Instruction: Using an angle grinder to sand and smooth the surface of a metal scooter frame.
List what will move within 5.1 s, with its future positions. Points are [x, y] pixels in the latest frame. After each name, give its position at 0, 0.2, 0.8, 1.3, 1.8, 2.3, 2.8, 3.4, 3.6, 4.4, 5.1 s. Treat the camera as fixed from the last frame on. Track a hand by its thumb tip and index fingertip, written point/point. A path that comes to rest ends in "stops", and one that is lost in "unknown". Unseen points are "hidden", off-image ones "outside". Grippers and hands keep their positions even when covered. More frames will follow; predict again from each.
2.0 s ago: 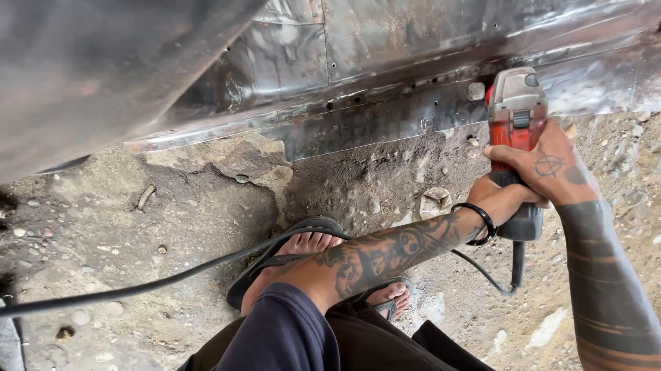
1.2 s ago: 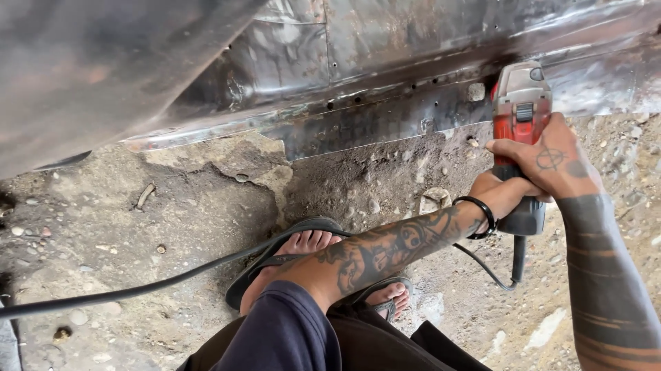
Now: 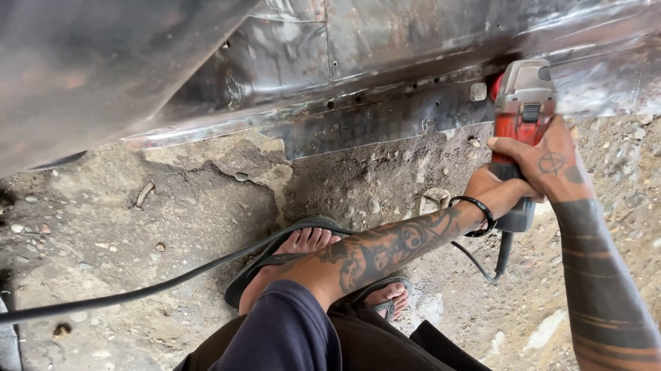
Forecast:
red and grey corded angle grinder: [519, 137] [521, 136] [526, 149] [527, 143] [602, 198] [597, 229] [553, 186] [591, 156] [656, 142] outside outside
left hand: [542, 194]/[528, 181] [542, 193]/[528, 176] [546, 210]/[534, 196] [545, 205]/[536, 194] [609, 268]/[592, 228] [604, 306]/[575, 254] [594, 259]/[592, 225] [607, 219]/[613, 190] [640, 215]/[649, 190] outside outside
right hand: [491, 140]/[513, 121] [489, 140]/[525, 117] [499, 155]/[534, 135] [498, 147]/[529, 123] [567, 200]/[594, 186] [556, 237]/[575, 215] [511, 195]/[533, 181] [553, 161]/[576, 147] [633, 153]/outside outside outside

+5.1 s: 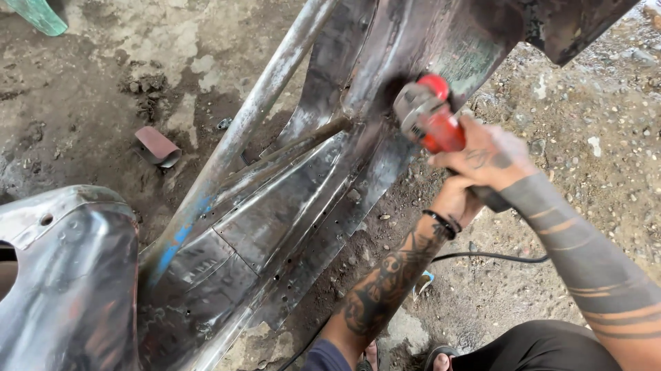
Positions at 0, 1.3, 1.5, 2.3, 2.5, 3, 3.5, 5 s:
red and grey corded angle grinder: [445, 138] [450, 142] [459, 127] [493, 100] [504, 79] [484, 105] [455, 124] [466, 112]
left hand: [494, 175]/[497, 145] [494, 174]/[501, 161] [504, 158]/[508, 145] [534, 166]/[526, 137] [514, 133]/[527, 121] [522, 77]/[490, 106] [483, 101]/[461, 126] [507, 80]/[479, 98]
right hand: [428, 166]/[454, 138] [430, 162]/[450, 157] [438, 150]/[462, 152] [496, 105]/[533, 77] [493, 98]/[536, 76] [507, 151]/[508, 115] [476, 177]/[469, 170] [501, 135]/[487, 152]

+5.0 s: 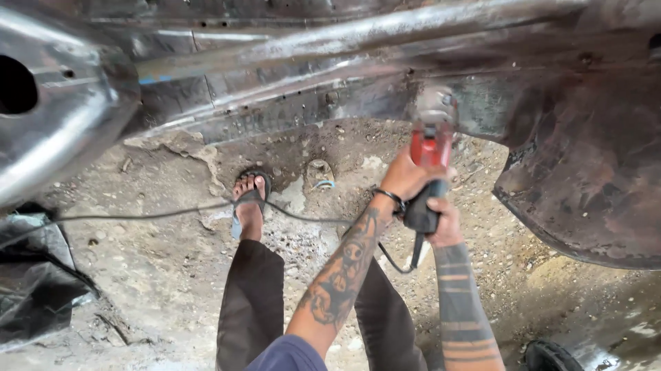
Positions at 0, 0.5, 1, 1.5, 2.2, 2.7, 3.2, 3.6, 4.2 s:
red and grey corded angle grinder: [430, 155] [432, 143] [429, 136] [445, 157] [475, 179] [464, 169] [442, 157] [449, 174] [446, 176]
left hand: [461, 171]/[447, 152] [457, 158]/[443, 141] [453, 156]/[440, 137] [467, 179]/[457, 153] [495, 211]/[486, 176] [479, 201]/[473, 164] [462, 179]/[453, 153] [465, 205]/[457, 170] [463, 203]/[455, 170]
right hand: [425, 189]/[411, 186] [429, 181]/[418, 175] [426, 178]/[415, 169] [432, 204]/[424, 187] [442, 234]/[444, 203] [435, 222]/[437, 198] [429, 205]/[425, 189] [421, 225]/[423, 201] [423, 226]/[423, 201]

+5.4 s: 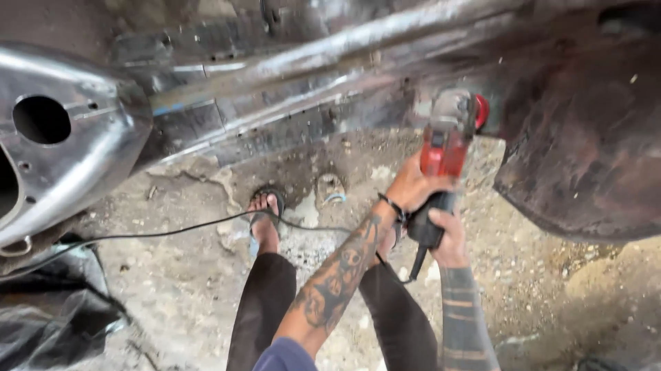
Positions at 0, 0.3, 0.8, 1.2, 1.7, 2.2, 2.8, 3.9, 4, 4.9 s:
red and grey corded angle grinder: [442, 163] [443, 154] [453, 142] [457, 145] [471, 172] [487, 228] [494, 269] [460, 276] [461, 278] [452, 262]
left hand: [459, 185]/[449, 158] [464, 174]/[453, 145] [474, 166]/[461, 133] [472, 171]/[459, 141] [486, 201]/[479, 168] [516, 277]/[505, 210] [526, 331]/[515, 253] [490, 314]/[470, 263] [493, 321]/[471, 266] [476, 314]/[455, 256]
right hand: [429, 216]/[427, 192] [431, 205]/[432, 182] [445, 195]/[442, 174] [445, 201]/[440, 182] [447, 235]/[455, 214] [451, 290]/[469, 244] [453, 335]/[472, 291] [402, 359]/[432, 331] [400, 358]/[430, 324] [409, 327]/[433, 302]

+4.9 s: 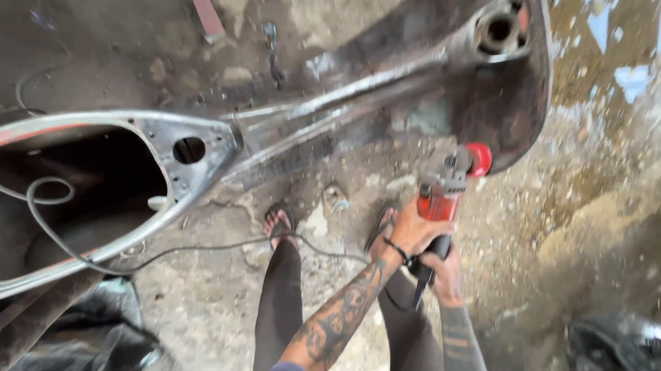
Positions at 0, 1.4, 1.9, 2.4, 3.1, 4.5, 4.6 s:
red and grey corded angle grinder: [438, 208] [430, 206] [425, 203] [423, 198] [451, 193] [467, 187] [469, 185]
left hand: [456, 228]/[438, 204] [444, 222]/[434, 204] [440, 216]/[431, 204] [437, 209]/[432, 198] [474, 211]/[457, 193] [490, 207]/[474, 189] [496, 205]/[480, 186]
right hand: [420, 256]/[432, 241] [413, 247]/[427, 237] [405, 241]/[416, 229] [409, 237]/[418, 227] [426, 245]/[442, 229] [445, 243]/[460, 226] [446, 242]/[462, 225]

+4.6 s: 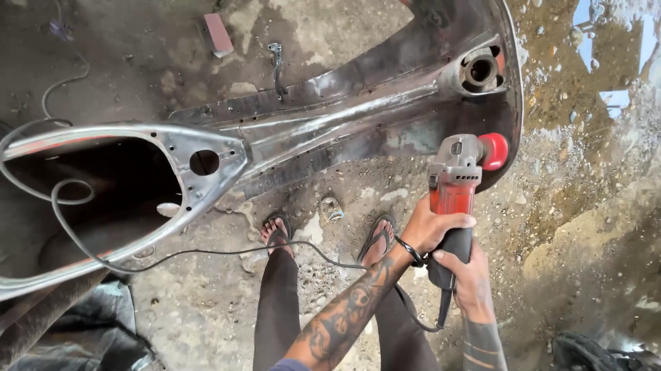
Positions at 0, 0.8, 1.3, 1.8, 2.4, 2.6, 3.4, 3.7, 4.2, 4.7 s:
red and grey corded angle grinder: [452, 204] [457, 196] [462, 191] [461, 180] [466, 175] [465, 174] [465, 194] [465, 197] [469, 187] [458, 183]
left hand: [475, 222]/[462, 205] [479, 211]/[466, 196] [485, 206]/[473, 192] [483, 192]/[473, 183] [484, 186]/[479, 179] [488, 183]/[480, 173] [488, 205]/[483, 196] [492, 205]/[487, 195] [495, 191]/[489, 186] [481, 189]/[475, 182]
right hand: [433, 254]/[447, 239] [437, 249]/[450, 231] [442, 246]/[456, 232] [445, 236]/[460, 225] [452, 232]/[462, 226] [447, 231]/[463, 221] [455, 251]/[466, 241] [445, 255]/[460, 245] [450, 243]/[471, 238] [443, 233]/[460, 223]

